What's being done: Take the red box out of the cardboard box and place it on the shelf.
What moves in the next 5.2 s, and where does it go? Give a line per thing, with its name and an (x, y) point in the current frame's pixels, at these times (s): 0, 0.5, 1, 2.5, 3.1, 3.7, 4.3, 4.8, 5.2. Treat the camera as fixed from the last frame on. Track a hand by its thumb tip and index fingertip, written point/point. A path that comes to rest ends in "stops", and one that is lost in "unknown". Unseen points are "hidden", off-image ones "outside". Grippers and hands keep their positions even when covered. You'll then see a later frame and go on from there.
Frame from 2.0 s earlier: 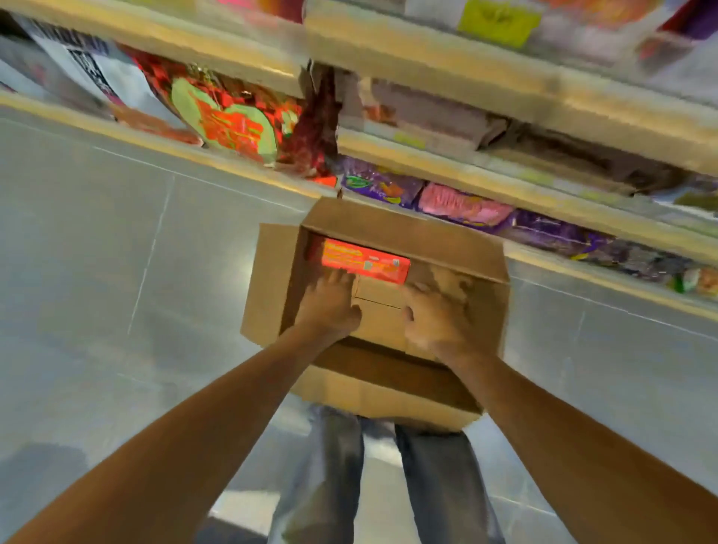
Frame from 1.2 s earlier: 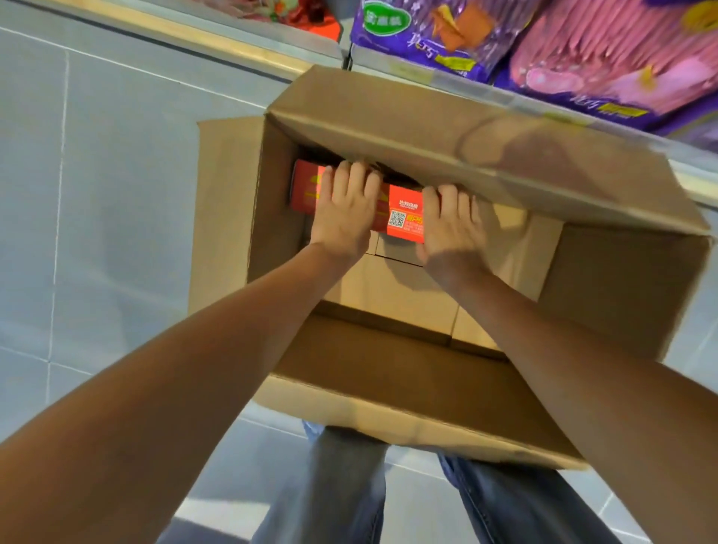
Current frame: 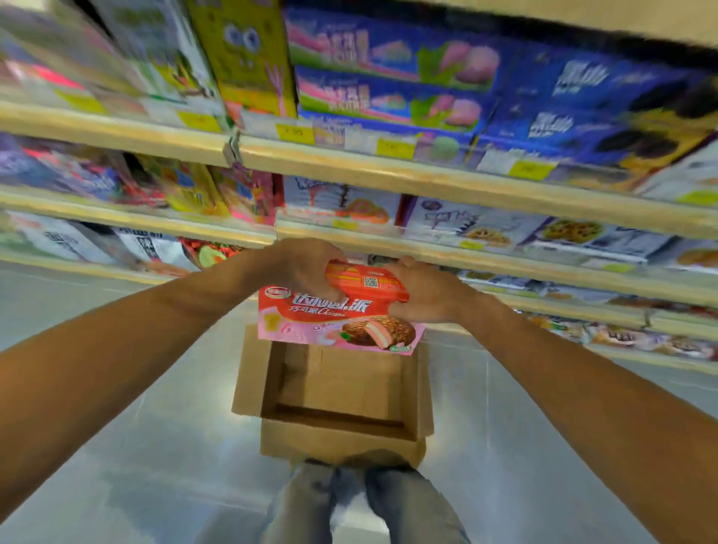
red and pink snack box: (342, 308) outside hidden hidden hidden hidden hidden hidden hidden
left hand: (345, 299)/(347, 267) outside unknown
right hand: (384, 306)/(380, 266) outside unknown

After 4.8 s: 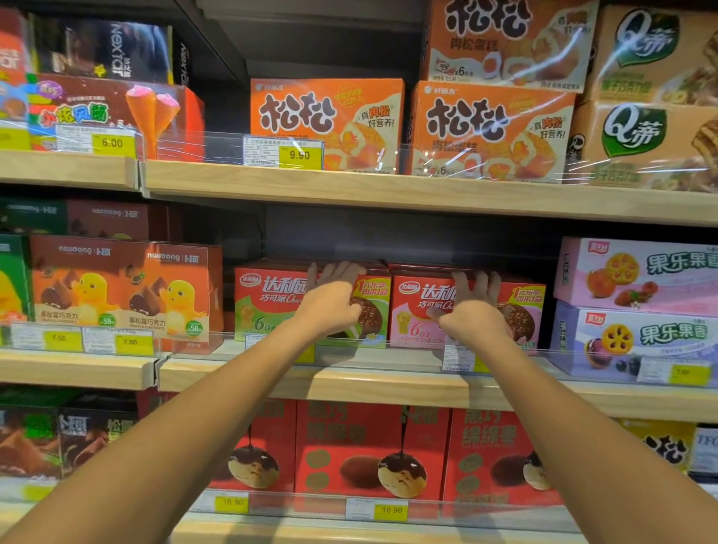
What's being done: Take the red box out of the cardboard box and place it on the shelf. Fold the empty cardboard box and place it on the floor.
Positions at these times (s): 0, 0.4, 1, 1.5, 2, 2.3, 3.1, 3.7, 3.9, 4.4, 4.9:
left hand: (361, 300)/(350, 304) (360, 303)/(350, 311) (354, 299)/(345, 314) (359, 293)/(363, 270) (361, 301)/(359, 258) (346, 325)/(343, 298) outside outside outside outside outside
right hand: (430, 313)/(457, 298) (436, 314)/(454, 322) (435, 304)/(457, 298) (434, 305)/(454, 270) (433, 315)/(451, 291) (410, 330)/(422, 305) outside outside outside outside outside

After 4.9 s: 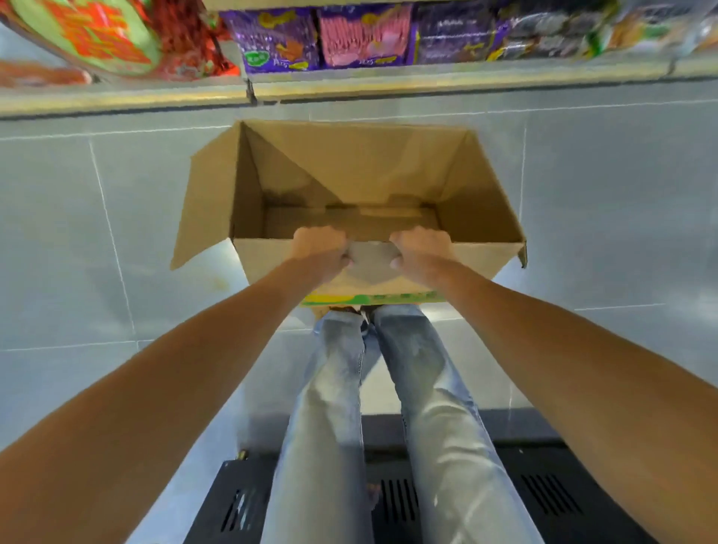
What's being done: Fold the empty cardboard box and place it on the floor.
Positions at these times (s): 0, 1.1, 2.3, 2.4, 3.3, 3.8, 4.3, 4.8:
open brown cardboard box: (361, 213) outside outside outside outside outside outside outside

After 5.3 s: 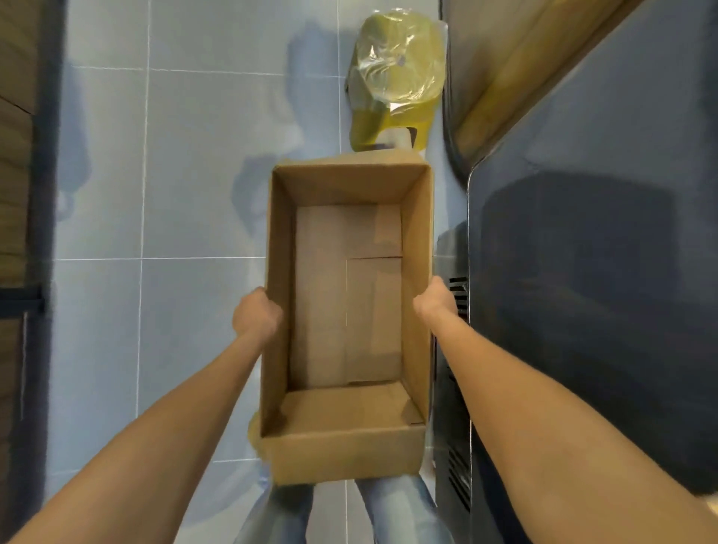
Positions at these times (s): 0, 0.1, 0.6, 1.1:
open brown cardboard box: (348, 308) (354, 296) (379, 275) (377, 272)
left hand: (264, 307)/(264, 305) (279, 296)/(278, 294) (321, 272)/(323, 274) (344, 272)/(322, 261)
right hand: (426, 299)/(430, 288) (422, 296)/(428, 282) (416, 280)/(436, 260) (406, 284)/(433, 268)

